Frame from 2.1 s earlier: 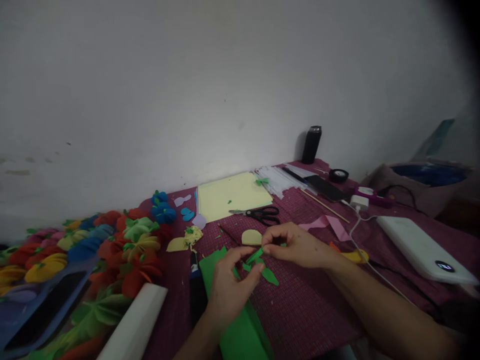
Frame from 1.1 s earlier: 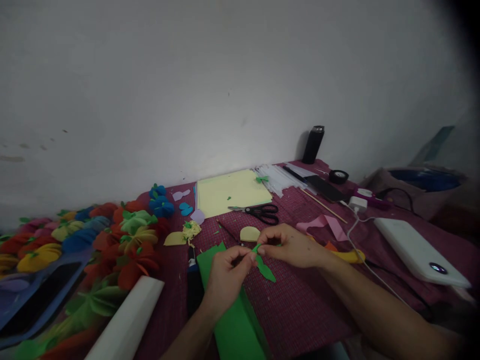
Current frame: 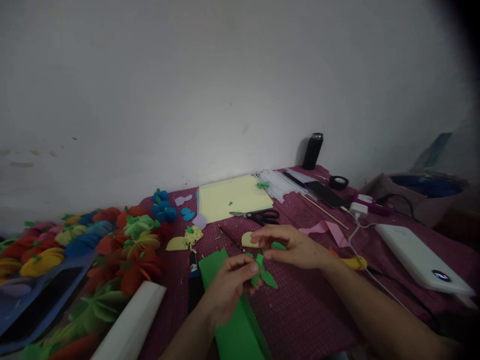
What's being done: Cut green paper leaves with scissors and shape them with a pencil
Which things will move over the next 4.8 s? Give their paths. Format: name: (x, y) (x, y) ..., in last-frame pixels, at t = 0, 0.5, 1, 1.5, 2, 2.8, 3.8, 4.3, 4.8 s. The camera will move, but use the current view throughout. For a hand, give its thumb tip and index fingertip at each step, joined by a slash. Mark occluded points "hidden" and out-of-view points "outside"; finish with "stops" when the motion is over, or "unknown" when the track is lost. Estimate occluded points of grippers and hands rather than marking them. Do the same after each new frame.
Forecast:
black-handled scissors: (257, 216) (257, 216) (257, 216) (257, 216) (257, 216) (257, 216) (252, 217) (264, 224) (261, 264)
small green paper piece: (259, 262) (262, 261) (263, 262) (265, 262) (265, 263) (262, 259) (238, 247) (227, 247) (225, 247)
left hand: (260, 265)/(257, 273) (264, 265)/(263, 268) (266, 266)/(266, 278) (266, 264)/(263, 275) (267, 263)/(264, 273) (264, 262)/(263, 274) (240, 245)/(239, 247) (227, 240)/(229, 242) (224, 240)/(227, 244)
right hand: (264, 255)/(253, 244) (258, 251)/(263, 257) (260, 250)/(268, 256) (261, 250)/(269, 255) (261, 257)/(269, 265) (263, 246)/(267, 255) (261, 224)/(259, 217) (265, 238)/(260, 231) (271, 294)/(257, 272)

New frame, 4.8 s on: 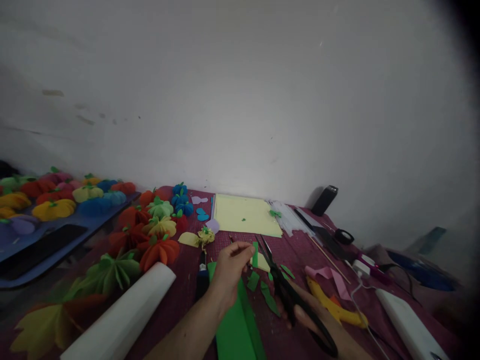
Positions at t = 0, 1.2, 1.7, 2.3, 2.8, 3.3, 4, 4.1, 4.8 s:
black-handled scissors: (281, 282) (275, 285) (277, 283) (274, 248) (277, 247) (280, 244) (279, 290) (279, 290) (275, 289)
small green paper piece: (254, 254) (254, 259) (255, 260) (255, 252) (259, 252) (257, 249) (248, 245) stops
left hand: (257, 247)/(255, 252) (255, 250)/(255, 254) (257, 249)/(255, 255) (255, 245)/(252, 247) (266, 256)/(259, 262) (263, 254)/(259, 260) (256, 249)/(250, 256) stops
right hand: (293, 311)/(273, 289) (285, 313)/(278, 316) (287, 305)/(277, 297) (255, 260)/(266, 244) (262, 262)/(271, 244) (263, 257)/(272, 242) (285, 327)/(268, 290) (284, 325)/(267, 291) (274, 318)/(267, 304)

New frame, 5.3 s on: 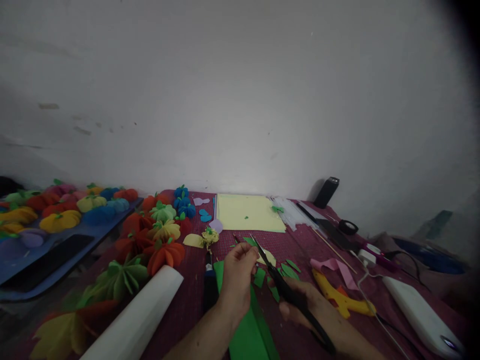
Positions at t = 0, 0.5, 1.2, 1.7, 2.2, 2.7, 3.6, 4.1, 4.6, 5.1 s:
black-handled scissors: (281, 283) (278, 282) (285, 258) (266, 232) stops
small green paper piece: (251, 244) (251, 243) (253, 242) (257, 244) (260, 247) (261, 249) (268, 252) stops
left hand: (259, 249)/(255, 257) (258, 249)/(254, 256) (260, 246)/(257, 252) (265, 248)/(263, 253) (265, 252)/(266, 255) (265, 253)/(266, 257) (267, 254)/(263, 252) (269, 248)/(266, 252) stops
right hand: (280, 310)/(274, 299) (275, 304)/(272, 299) (279, 272)/(278, 260) (276, 243)/(273, 236) (273, 251)/(265, 239) (272, 261)/(262, 249) (274, 252)/(271, 258) (273, 257)/(268, 258) (273, 255)/(269, 258) (272, 259)/(270, 253)

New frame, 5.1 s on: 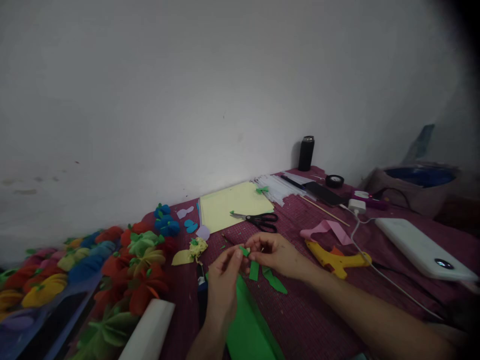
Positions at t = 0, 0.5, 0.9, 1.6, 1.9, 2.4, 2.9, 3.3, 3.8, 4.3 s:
small green paper piece: (245, 251) (249, 258) (249, 259) (264, 272) (269, 267) (270, 261) hidden hidden hidden hidden
left hand: (244, 251)/(246, 250) (247, 254)/(248, 257) (247, 253)/(248, 254) (260, 261)/(267, 266) (263, 265)/(268, 257) (247, 254)/(251, 251) (250, 272)/(258, 278) (238, 264)/(249, 266) (226, 257)/(236, 252) (222, 254)/(231, 244)
right hand: (249, 257)/(248, 251) (251, 262)/(255, 268) (251, 262)/(259, 270) (269, 277)/(279, 287) (274, 274)/(278, 283) (275, 264)/(280, 273) (264, 264)/(261, 265) (253, 266)/(255, 267) (259, 267)/(264, 271) (260, 253)/(259, 252)

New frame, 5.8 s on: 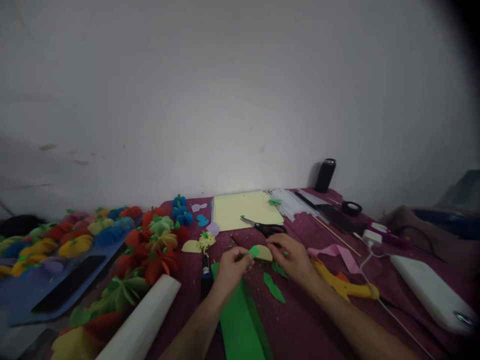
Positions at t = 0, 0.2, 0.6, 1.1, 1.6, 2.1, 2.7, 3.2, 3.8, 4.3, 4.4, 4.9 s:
small green paper piece: (254, 252) (258, 261) (261, 258) (264, 261) (265, 260) (266, 260) (264, 263) (268, 261) (264, 260) (266, 264) stops
left hand: (257, 254)/(254, 261) (261, 262)/(258, 266) (258, 259)/(256, 263) (263, 260)/(259, 262) (261, 260)/(260, 263) (262, 260)/(261, 262) (259, 259)/(259, 261) (265, 260)/(266, 270) (258, 251)/(265, 263) (268, 259)/(269, 273) stops
right hand: (269, 247)/(264, 245) (263, 256)/(262, 257) (266, 256)/(265, 256) (267, 260)/(267, 261) (271, 259)/(268, 259) (272, 259)/(269, 261) (271, 261)/(271, 265) (269, 264)/(266, 256) (269, 255)/(271, 264) (267, 258)/(272, 269) (267, 259)/(272, 269) (271, 247)/(275, 260)

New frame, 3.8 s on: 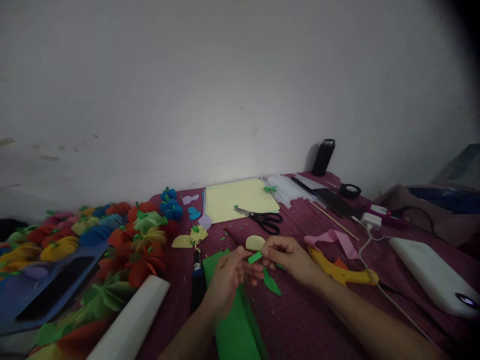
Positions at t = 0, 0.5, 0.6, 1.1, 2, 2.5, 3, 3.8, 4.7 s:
left hand: (249, 248)/(257, 259) (260, 255)/(262, 269) (261, 257)/(262, 269) (260, 257)/(259, 271) (257, 258)/(255, 273) (260, 263)/(260, 262) (257, 262)/(260, 266) (258, 263)/(262, 268) (259, 263)/(264, 271)
right hand: (261, 251)/(264, 259) (259, 254)/(266, 264) (260, 254)/(266, 264) (264, 241)/(268, 254) (263, 257)/(257, 254) (261, 253)/(263, 259) (263, 253)/(262, 259) (260, 260)/(259, 262) (261, 260)/(262, 266)

